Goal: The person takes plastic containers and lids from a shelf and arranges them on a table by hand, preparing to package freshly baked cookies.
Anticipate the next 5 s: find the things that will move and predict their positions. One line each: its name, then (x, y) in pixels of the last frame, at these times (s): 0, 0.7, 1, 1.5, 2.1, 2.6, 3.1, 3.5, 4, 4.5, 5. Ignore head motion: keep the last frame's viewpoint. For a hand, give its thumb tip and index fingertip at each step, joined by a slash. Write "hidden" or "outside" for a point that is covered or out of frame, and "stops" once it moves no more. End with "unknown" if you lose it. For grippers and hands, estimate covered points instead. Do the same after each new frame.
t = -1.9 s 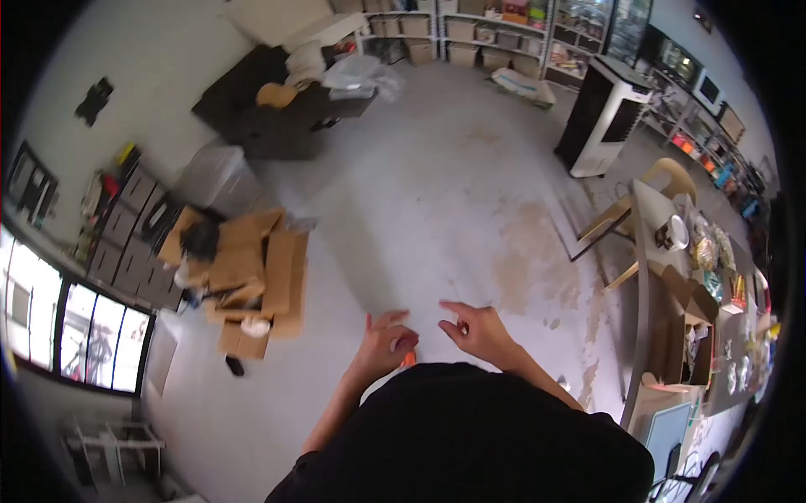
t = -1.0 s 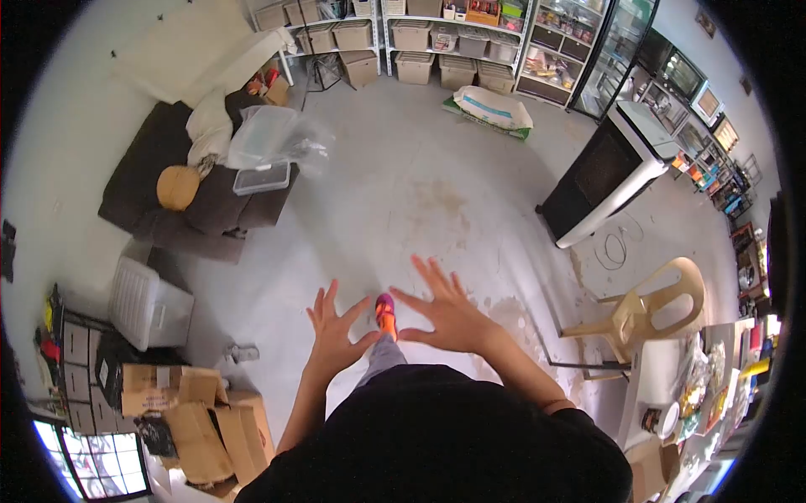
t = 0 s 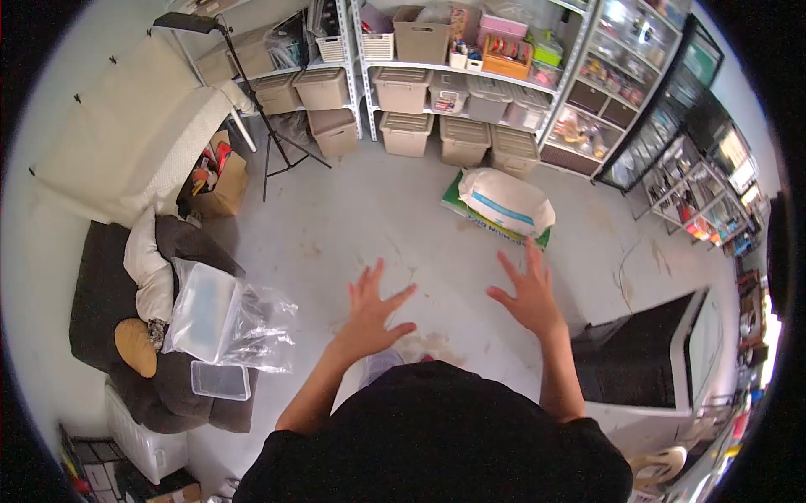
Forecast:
clear plastic sleeve bag: (427, 15) (427, 15) (427, 15) (427, 15) (414, 13) (421, 0) (426, 4) stops
left hand: (415, 328)/(414, 290) (385, 93)/(390, 84) (388, 70)/(390, 64) (375, 39)/(376, 34) (387, 21)/(390, 19) (417, 5)/(415, 2) (422, 11)/(422, 3) (418, 12)/(421, 5) (421, 10)/(416, 0) (418, 13)/(419, 9) (419, 12)/(420, 10)
right hand: (487, 294)/(501, 254) (421, 96)/(433, 89) (442, 58)/(448, 53) (428, 11)/(430, 12) (426, 9)/(427, 8) (413, 12)/(411, 7) (433, 12)/(430, 8) (429, 4)/outside (428, 9)/(425, 8) (420, 16)/(419, 16) (432, 15)/(427, 14)

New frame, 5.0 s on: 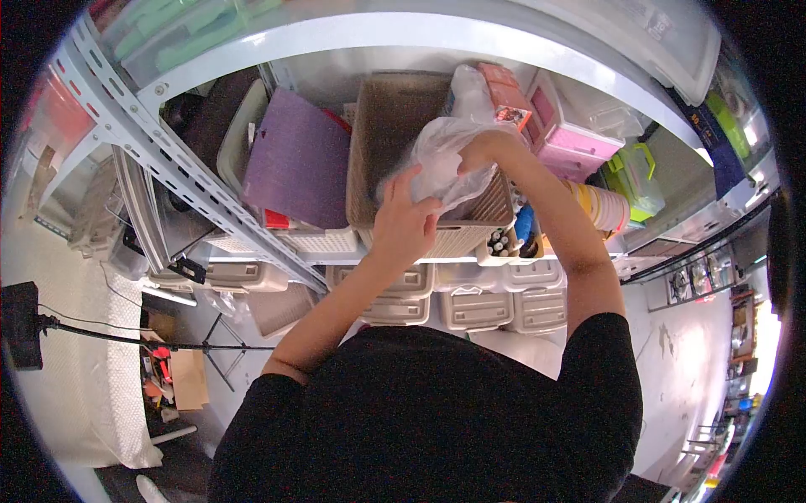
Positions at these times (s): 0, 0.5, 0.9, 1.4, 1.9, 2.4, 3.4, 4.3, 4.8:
clear plastic sleeve bag: (438, 161) (447, 160) (445, 157) (448, 156) (448, 156) (448, 156) (446, 154) (430, 137) (436, 130)
left hand: (432, 217)/(436, 208) (430, 220)/(436, 209) (430, 216)/(434, 206) (432, 208)/(438, 198) (433, 207)/(439, 198) (429, 210)/(437, 201) (432, 207)/(435, 198) (406, 188)/(413, 181) (410, 186)/(416, 179)
right hand: (461, 182)/(442, 157) (456, 174)/(443, 145) (452, 175)/(439, 149) (464, 167)/(445, 145) (453, 171)/(444, 138) (453, 170)/(443, 142) (441, 189)/(434, 154) (421, 166)/(423, 157) (422, 155)/(420, 144)

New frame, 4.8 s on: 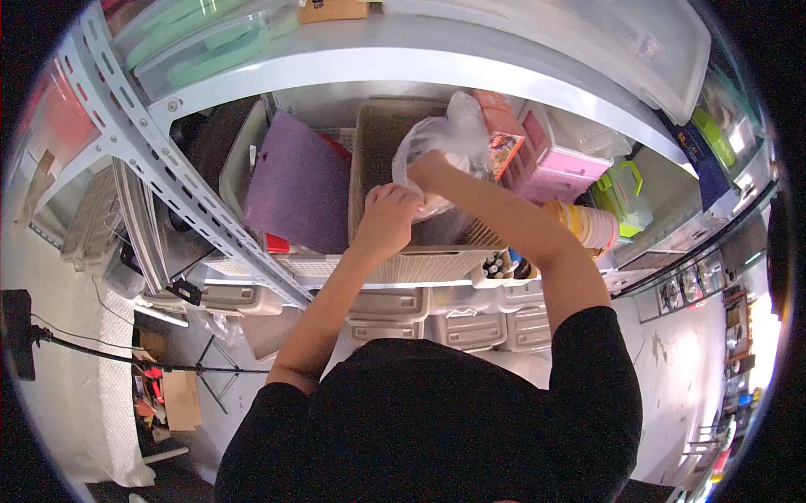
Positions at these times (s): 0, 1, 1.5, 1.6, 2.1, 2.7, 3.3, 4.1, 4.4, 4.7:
clear plastic sleeve bag: (435, 157) (448, 170) stops
stack of clear plastic containers with lids: hidden (522, 187) (531, 238) (539, 246) (547, 257) (542, 257) (542, 257) (553, 264) (557, 268) (564, 268)
left hand: (412, 213)/(418, 206) (453, 212)/(444, 169) (543, 289)/(515, 203) (541, 284)/(521, 211) (549, 291)/(534, 221) (542, 294)/(530, 223) (539, 298)/(524, 225) (548, 306)/(537, 231) (556, 307)/(544, 236) (563, 306)/(549, 236)
right hand: (420, 181)/(417, 170) (501, 178)/(500, 133) (569, 225)/(552, 204) (579, 240)/(564, 210) (580, 263)/(580, 240) (577, 257)/(575, 254) (569, 277)/(575, 253) (576, 282)/(583, 265) (579, 286)/(581, 280) (582, 291)/(590, 279)

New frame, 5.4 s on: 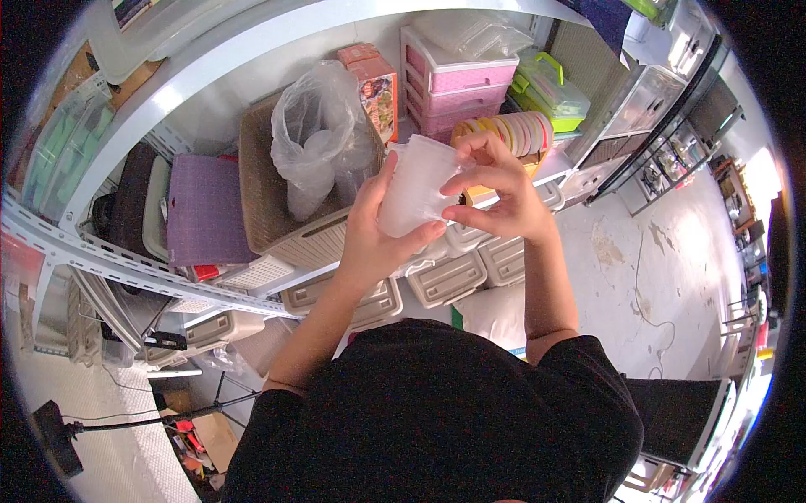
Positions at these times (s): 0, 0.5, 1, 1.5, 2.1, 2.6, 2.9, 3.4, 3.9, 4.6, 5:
clear plastic sleeve bag: (315, 136) (315, 136) (315, 136) (309, 132) (324, 138) (297, 140) (319, 177) stops
stack of clear plastic containers with lids: (417, 186) (406, 186) (333, 228) (225, 270) (206, 263) (238, 248) (310, 251) (392, 292) (398, 419) outside outside
single clear plastic container: hidden hidden hidden hidden hidden (322, 111) (353, 147) (405, 236) hidden hidden hidden
left hand: (439, 229)/(393, 157) (429, 227)/(383, 155) (360, 274)/(302, 197) (257, 316)/(195, 261) (233, 300)/(183, 254) (257, 294)/(215, 229) (322, 307)/(284, 218) (398, 338)/(374, 242) (387, 451)/(407, 353) outside outside
right hand: (449, 213)/(447, 194) (436, 209)/(438, 191) (336, 218)/(316, 199) (251, 166)/(249, 155) (305, 161)/(303, 152) (332, 100)/(337, 90) (376, 127)/(360, 116) (435, 245)/(438, 216) (437, 434)/(444, 402) outside outside

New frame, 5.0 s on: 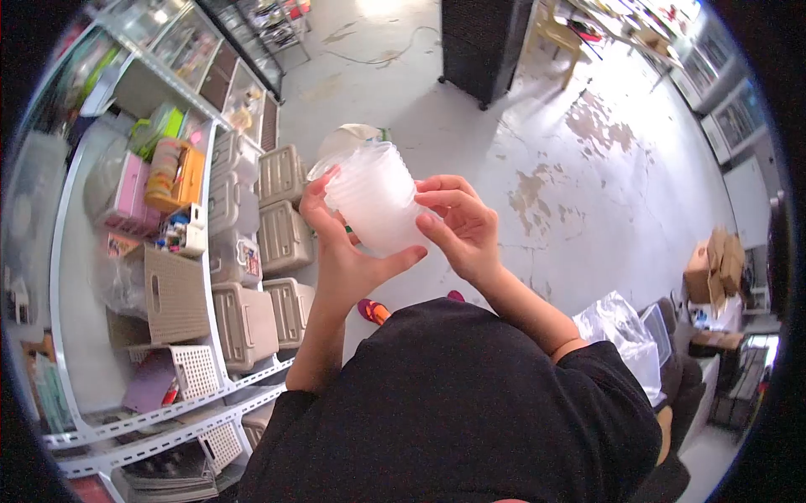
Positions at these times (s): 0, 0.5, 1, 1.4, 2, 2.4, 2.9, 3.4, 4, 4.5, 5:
stack of clear plastic containers with lids: (375, 199) (561, 185) (567, 170) (551, 154) (542, 144) (541, 141) (539, 144) (543, 138) (543, 141) (541, 139) (542, 147)
left hand: (422, 249)/(330, 173) (569, 243)/(566, 164) (568, 229)/(567, 150) (556, 214)/(552, 129) (546, 201)/(538, 114) (545, 199)/(539, 115) (543, 203)/(532, 113) (548, 197)/(527, 102) (555, 202)/(535, 104) (552, 194)/(543, 126) (555, 203)/(542, 135)
right hand: (418, 220)/(416, 203) (580, 221)/(588, 204) (588, 207)/(593, 196) (570, 202)/(578, 179) (556, 194)/(572, 166) (557, 192)/(575, 165) (556, 189)/(564, 179) (574, 187)/(575, 172) (560, 195)/(562, 185) (561, 195)/(563, 185) (559, 204)/(559, 196)

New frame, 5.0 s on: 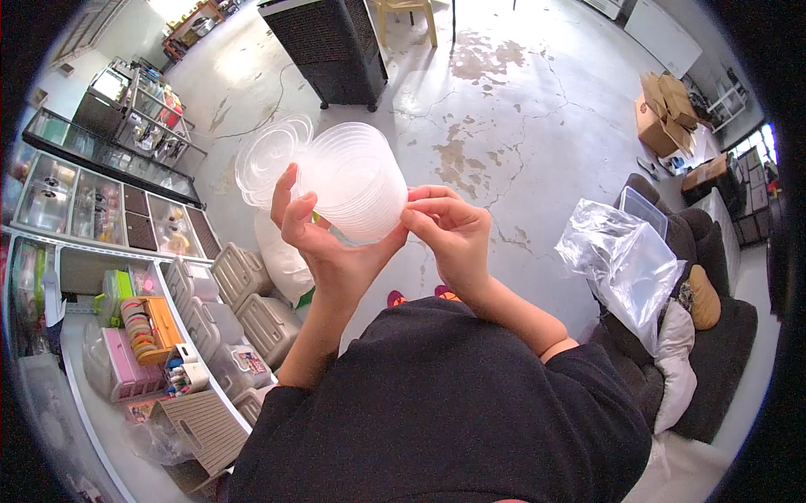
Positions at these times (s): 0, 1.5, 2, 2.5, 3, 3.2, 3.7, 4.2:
stack of clear plastic containers with lids: (350, 181) (350, 125) (269, 56) (236, 38) (197, 39) (183, 51) (149, 82) (124, 123)
left hand: (406, 216)/(317, 193) (383, 159)/(322, 128) (291, 72)/(253, 60) (252, 41)/(222, 38) (213, 36)/(188, 41) (197, 48)/(174, 53) (159, 79)/(140, 83) (134, 113)/(119, 126)
right hand: (407, 217)/(404, 208) (425, 137)/(427, 98) (268, 70)/(278, 38) (240, 47)/(246, 26) (206, 39)/(200, 34) (191, 52)/(186, 47) (155, 79)/(153, 80) (133, 116)/(123, 122)

